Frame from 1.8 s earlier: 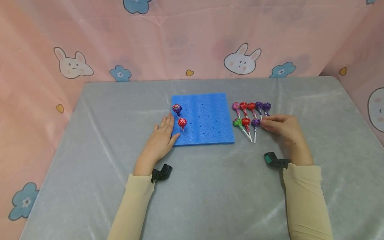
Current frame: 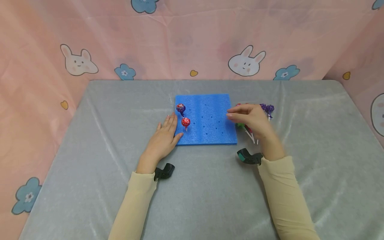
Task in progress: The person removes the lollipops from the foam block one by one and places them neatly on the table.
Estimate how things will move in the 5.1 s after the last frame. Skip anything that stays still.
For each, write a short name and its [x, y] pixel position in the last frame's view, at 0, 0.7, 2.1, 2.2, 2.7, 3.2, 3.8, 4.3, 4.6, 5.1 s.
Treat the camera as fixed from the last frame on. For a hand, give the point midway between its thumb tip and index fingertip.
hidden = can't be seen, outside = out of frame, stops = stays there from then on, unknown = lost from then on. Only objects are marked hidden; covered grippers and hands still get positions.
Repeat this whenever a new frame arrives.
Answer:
red lollipop: [186, 123] [186, 123] [186, 123] [186, 124] [187, 121] [193, 116] [223, 115] [255, 109] [262, 110] [270, 113]
right hand: [232, 114] [211, 115] [192, 127] [192, 127] [193, 124] [199, 122] [228, 120] [257, 116] [263, 116] [272, 120]

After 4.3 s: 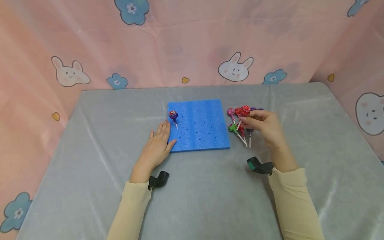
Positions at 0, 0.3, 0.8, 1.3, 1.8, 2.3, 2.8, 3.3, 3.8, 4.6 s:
red lollipop: [245, 112] [252, 113] [260, 116] [262, 122] [260, 128] [259, 128] [259, 130] [258, 130] [257, 132] [255, 133]
right hand: [247, 119] [253, 119] [262, 122] [264, 128] [263, 132] [262, 133] [261, 135] [261, 136] [262, 136] [267, 124]

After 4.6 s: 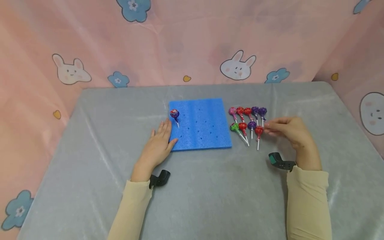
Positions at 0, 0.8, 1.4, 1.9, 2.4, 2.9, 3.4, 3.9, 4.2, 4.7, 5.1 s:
purple lollipop: [175, 115] [175, 115] [175, 115] [175, 115] [175, 115] [175, 115] [175, 115] [176, 114] [178, 111] [187, 107] [212, 103]
right hand: [269, 124] [237, 118] [218, 117] [198, 120] [189, 119] [184, 118] [181, 119] [182, 118] [183, 116] [191, 112] [214, 109]

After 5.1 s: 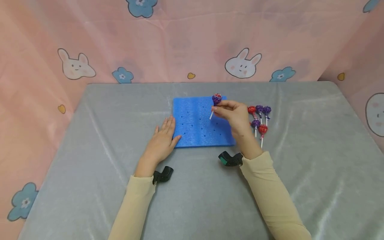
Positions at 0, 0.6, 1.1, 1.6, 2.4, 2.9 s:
purple lollipop: [217, 101] [257, 100] [275, 101] [280, 104] [277, 112] hidden
right hand: [219, 107] [257, 106] [273, 107] [279, 110] [278, 118] unknown

